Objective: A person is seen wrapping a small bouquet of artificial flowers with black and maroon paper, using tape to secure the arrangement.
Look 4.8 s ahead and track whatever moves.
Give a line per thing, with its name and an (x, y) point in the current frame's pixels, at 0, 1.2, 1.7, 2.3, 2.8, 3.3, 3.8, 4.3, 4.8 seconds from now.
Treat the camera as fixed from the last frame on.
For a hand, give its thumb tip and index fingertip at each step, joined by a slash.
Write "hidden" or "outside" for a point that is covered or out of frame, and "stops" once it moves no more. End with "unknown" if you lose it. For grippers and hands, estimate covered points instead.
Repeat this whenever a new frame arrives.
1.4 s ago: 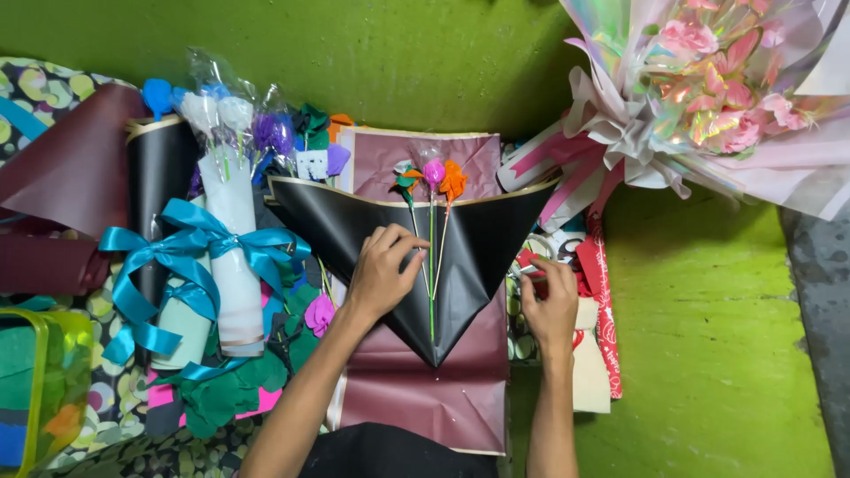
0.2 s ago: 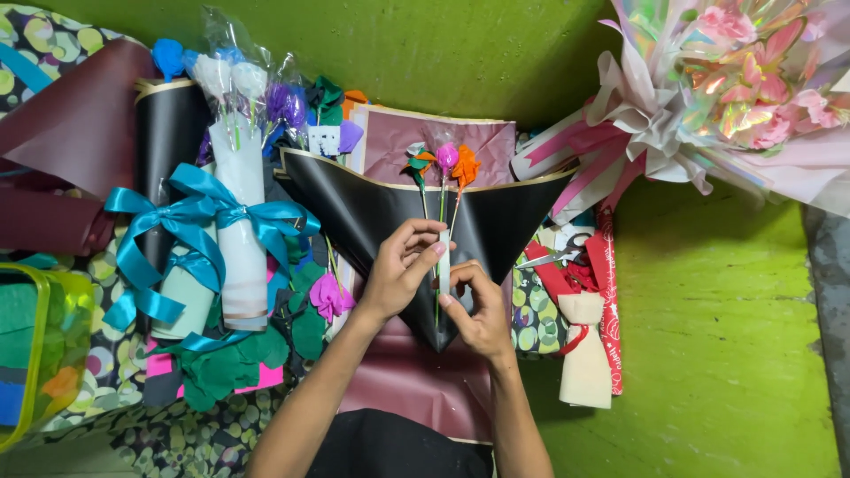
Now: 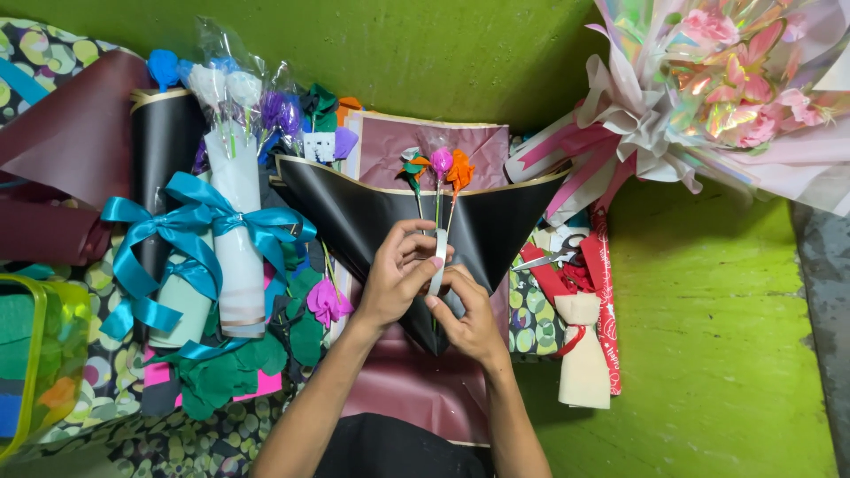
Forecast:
roll of clear tape: (438, 262) (429, 272) (444, 279) (454, 274) (458, 276) (465, 274) (459, 273) (455, 279) (455, 281)
left hand: (441, 260)/(436, 223) (417, 284)/(439, 296) (426, 300)/(442, 315) (440, 287)/(440, 311) (443, 286)/(435, 316) (449, 288)/(451, 317) (448, 287)/(465, 298) (446, 284)/(452, 305) (446, 285)/(447, 307)
right hand: (425, 293)/(426, 290) (434, 302)/(426, 294) (461, 277)/(438, 278) (453, 281)/(438, 276) (453, 285)/(438, 296) (458, 282)/(449, 279) (479, 243)/(457, 260) (475, 246)/(468, 268) (468, 253)/(464, 279)

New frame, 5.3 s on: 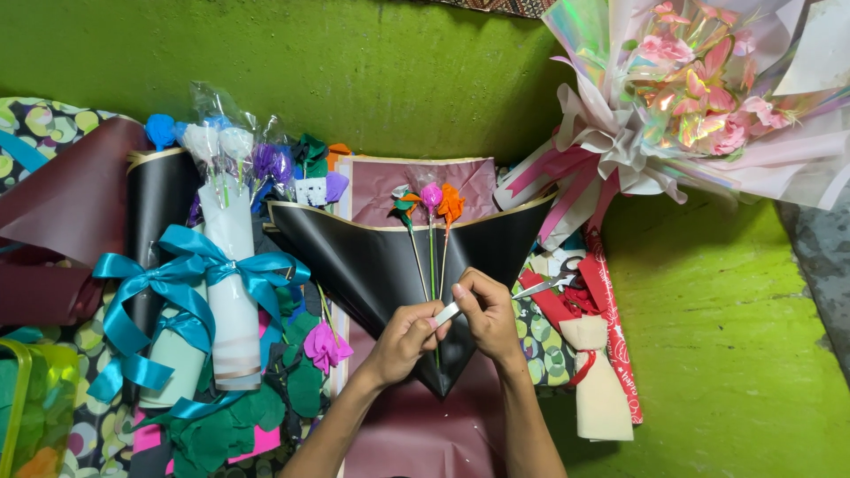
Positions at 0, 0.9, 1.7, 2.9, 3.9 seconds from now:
roll of clear tape: (448, 312) (448, 314) (442, 322) (443, 316) (466, 283)
left hand: (440, 320)/(443, 341) (442, 324)/(449, 343) (435, 346)/(455, 345) (405, 291)/(405, 296) (403, 292)/(401, 298)
right hand: (456, 284)/(459, 308) (455, 286)/(459, 310) (450, 290)/(453, 308) (450, 331)/(460, 340) (452, 289)/(465, 278)

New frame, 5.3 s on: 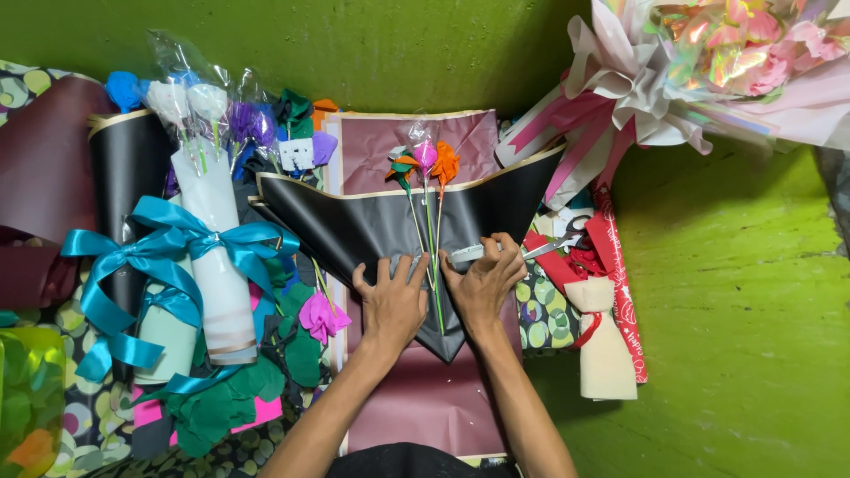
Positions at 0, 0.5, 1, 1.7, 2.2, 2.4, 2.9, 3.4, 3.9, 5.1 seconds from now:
roll of clear tape: (470, 255) (471, 252) (478, 248) (486, 246) (480, 245) (470, 246) (467, 245) (449, 244) (453, 238) (467, 232)
left hand: (414, 284)/(426, 260) (421, 282)/(425, 261) (423, 284)/(437, 259) (418, 279)/(441, 252) (422, 275)/(443, 255) (422, 275)/(441, 257) (454, 251)/(458, 232) (430, 244)/(433, 241) (436, 241)/(437, 243) (450, 234)/(451, 237)
right hand: (442, 253)/(481, 244) (447, 258)/(487, 237) (453, 259)/(483, 233) (460, 244)/(491, 236) (463, 249)/(485, 225) (483, 247)/(490, 230) (478, 242)/(481, 222) (436, 266)/(466, 227) (436, 262)/(467, 233) (596, 243)/(595, 217)

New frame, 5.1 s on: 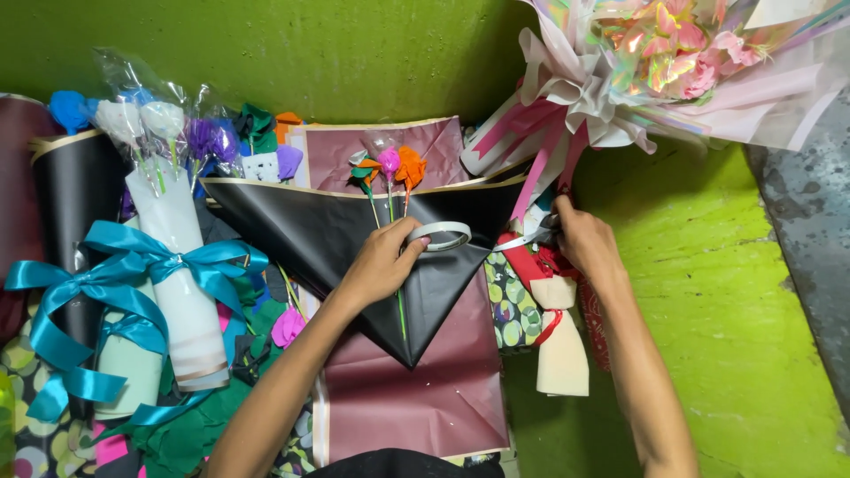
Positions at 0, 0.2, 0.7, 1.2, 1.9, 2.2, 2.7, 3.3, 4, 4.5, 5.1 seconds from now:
roll of clear tape: (440, 236) (443, 237) (440, 231) (444, 235) (411, 225) (398, 221) (425, 239) (432, 226) (438, 255) (439, 261) (431, 264)
black-handled scissors: (538, 235) (555, 237) (518, 327) (431, 304) (448, 291) (460, 275) (436, 242) stops
left hand: (423, 239)/(424, 243) (426, 240)/(427, 242) (428, 234)/(422, 242) (428, 238)/(430, 240) (396, 233)/(397, 242) (381, 224)/(381, 237) (410, 243)/(405, 252) (398, 248)/(424, 236) (382, 274)/(379, 265) (381, 273)/(379, 274) (379, 278)/(376, 279)
right hand: (564, 239)/(561, 215) (576, 253)/(583, 239) (501, 339)/(524, 331) (426, 330)/(459, 328) (448, 318)/(465, 320) (467, 299)/(478, 288) (442, 256)/(476, 199) (435, 206)/(440, 218) (433, 245)/(448, 253) (422, 257)/(449, 262) (410, 263)/(440, 265)

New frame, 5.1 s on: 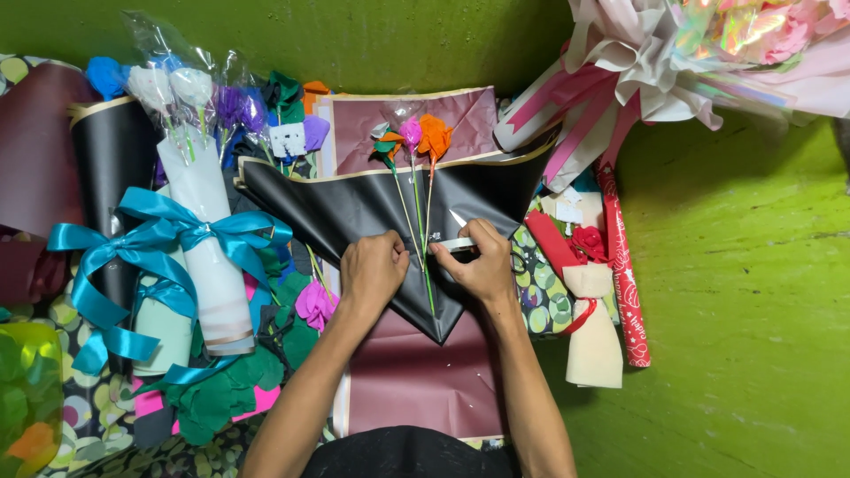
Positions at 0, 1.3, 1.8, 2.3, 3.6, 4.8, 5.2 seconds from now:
roll of clear tape: (456, 244) (463, 244) (475, 238) (466, 238) (473, 230) (469, 230) (451, 210)
black-handled scissors: (460, 220) (460, 220) (460, 220) hidden (516, 284) (459, 293) (466, 290)
left hand: (402, 256)/(398, 257) (416, 279)/(431, 255) (420, 267)/(417, 264) (453, 255)/(463, 215) (456, 235)/(462, 223) (453, 237)/(455, 227) (438, 227)/(436, 216)
right hand: (434, 242)/(465, 246) (444, 241)/(472, 244) (454, 235)/(483, 237) (451, 231)/(471, 236) (518, 317)/(536, 319) (456, 320)/(480, 330) (464, 321)/(483, 329)

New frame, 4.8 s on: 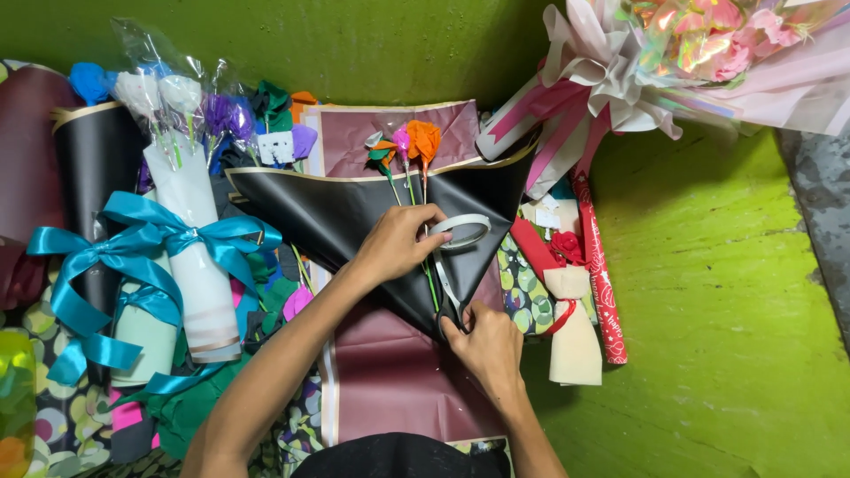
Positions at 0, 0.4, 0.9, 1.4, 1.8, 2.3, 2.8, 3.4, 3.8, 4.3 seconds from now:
roll of clear tape: (460, 232) (441, 214) (431, 207) (425, 208) (426, 211) (424, 208) (515, 223) (555, 239) stops
black-handled scissors: (449, 295) (455, 292) (494, 270) (506, 256) (501, 255) (504, 256) (504, 256) (492, 247) (484, 245) (508, 244)
folded black wrapping paper with gold edge: (408, 235) (410, 236) (417, 236) (428, 242) (428, 243) (428, 243) (426, 242) (422, 239) (419, 234) (400, 230)
left hand: (444, 239)/(446, 229) (428, 230)/(426, 220) (418, 223)/(414, 214) (411, 223)/(409, 215) (410, 225)/(408, 216) (413, 222)/(410, 213) (437, 245)/(441, 211) (411, 270)/(334, 246) (389, 270)/(321, 238) (360, 266)/(316, 249)
right hand: (447, 320)/(470, 330) (454, 322)/(472, 330) (507, 294)/(515, 284) (523, 285)/(522, 276) (495, 271)/(497, 257) (446, 270)/(452, 255) (537, 220)/(525, 226) (484, 262)/(500, 247) (487, 258)/(501, 239) (507, 257)/(520, 254)

